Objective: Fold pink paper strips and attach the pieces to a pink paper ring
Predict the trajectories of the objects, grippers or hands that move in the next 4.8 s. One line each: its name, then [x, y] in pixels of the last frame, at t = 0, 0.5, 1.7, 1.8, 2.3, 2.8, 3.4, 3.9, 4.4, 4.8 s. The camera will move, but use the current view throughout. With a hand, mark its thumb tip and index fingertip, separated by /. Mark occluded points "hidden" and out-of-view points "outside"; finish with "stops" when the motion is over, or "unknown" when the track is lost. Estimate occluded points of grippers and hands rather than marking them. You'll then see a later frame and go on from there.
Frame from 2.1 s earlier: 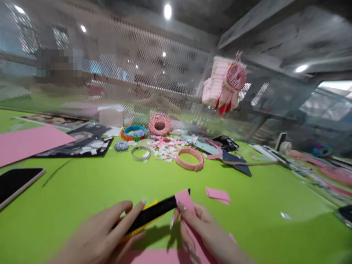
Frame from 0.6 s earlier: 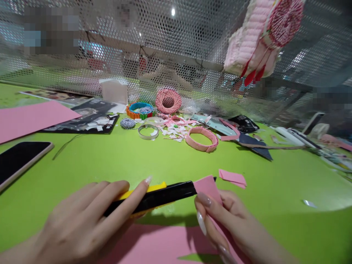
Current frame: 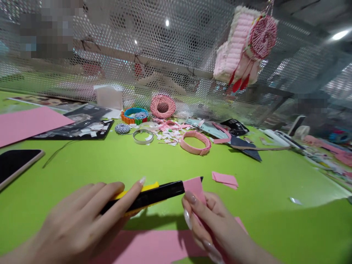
yellow and black utility knife: [149, 197] [149, 199] [135, 169] [134, 168] [127, 165] [120, 169] stops
folded pink paper strip: [199, 202] [199, 205] [205, 209] [208, 209] [210, 214] [203, 214] [217, 197] [212, 195] [215, 196] [221, 196]
right hand: [186, 191]/[192, 228] [185, 193]/[184, 223] [191, 196]/[195, 229] [193, 197]/[195, 227] [202, 202]/[193, 228] [192, 200]/[184, 224] [214, 167]/[205, 204] [211, 170]/[199, 194] [217, 182]/[204, 195] [219, 183]/[207, 189]

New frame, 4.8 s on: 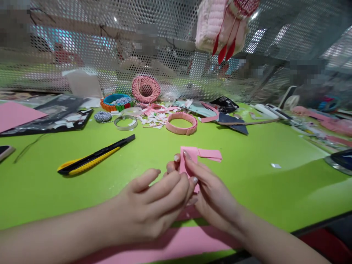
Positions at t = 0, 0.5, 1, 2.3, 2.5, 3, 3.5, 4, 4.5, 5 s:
folded pink paper strip: [189, 167] [178, 189] [174, 191] [173, 161] [174, 163] [171, 164] [174, 166] [175, 175] [169, 179] [169, 184]
left hand: [183, 203]/[193, 192] [177, 167]/[189, 151] [169, 191]/[179, 181] [168, 156]/[167, 156] [168, 162]/[168, 164] [170, 166]/[163, 175] [170, 159]/[163, 174] [169, 162]/[160, 179] [171, 164]/[163, 177] [172, 166]/[164, 176]
right hand: [184, 155]/[176, 163] [165, 174]/[168, 198] [159, 197]/[169, 222] [173, 161]/[177, 181] [174, 161]/[173, 178] [175, 165]/[177, 181] [176, 165]/[187, 184] [175, 177]/[174, 191] [168, 173]/[171, 192] [166, 176]/[169, 195]

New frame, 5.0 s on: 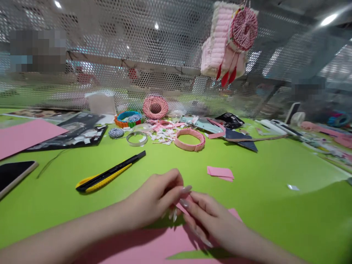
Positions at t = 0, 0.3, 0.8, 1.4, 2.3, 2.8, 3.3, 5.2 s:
folded pink paper strip: [184, 205] [185, 212] [202, 198] [207, 206] [205, 212] [200, 215] [203, 213] hidden
left hand: [187, 186]/[179, 196] [184, 186]/[176, 196] [195, 200]/[202, 174] [198, 194]/[208, 180] [195, 194]/[203, 180] [193, 198]/[198, 184] [195, 199]/[197, 190] unknown
right hand: [180, 195]/[183, 218] [177, 204]/[180, 229] [198, 188]/[190, 213] [203, 188]/[193, 230] [199, 188]/[188, 229] [190, 190]/[187, 229] [191, 190]/[188, 226] unknown

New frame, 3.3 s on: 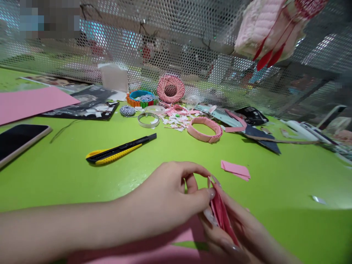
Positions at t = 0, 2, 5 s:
folded pink paper strip: [222, 210] hidden [189, 194]

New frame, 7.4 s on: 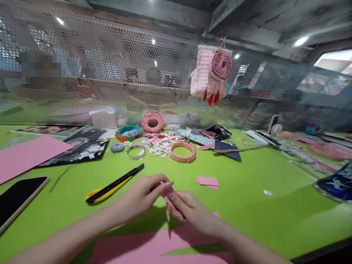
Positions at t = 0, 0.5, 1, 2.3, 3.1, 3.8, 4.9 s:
folded pink paper strip: [171, 199] [168, 200] [184, 185] [184, 197] [176, 201] [168, 193] [175, 194]
left hand: [171, 185]/[167, 197] [173, 185]/[166, 198] [166, 171]/[169, 166] [172, 188]/[182, 180] [170, 197]/[179, 182] [164, 182]/[176, 170] [166, 192]/[185, 176]
right hand: [167, 193]/[171, 216] [166, 194]/[166, 217] [181, 180]/[176, 197] [182, 192]/[182, 214] [174, 195]/[170, 217] [163, 188]/[164, 213] unknown

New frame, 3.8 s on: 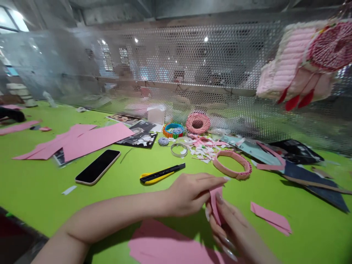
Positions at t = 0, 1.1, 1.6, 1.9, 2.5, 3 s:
folded pink paper strip: [217, 204] [226, 210] [227, 216] [228, 223] [224, 215] [223, 209]
left hand: [213, 190]/[230, 182] [215, 203]/[243, 195] [218, 208]/[243, 197] [218, 215]/[244, 200] [212, 202]/[235, 200] [214, 199]/[235, 194]

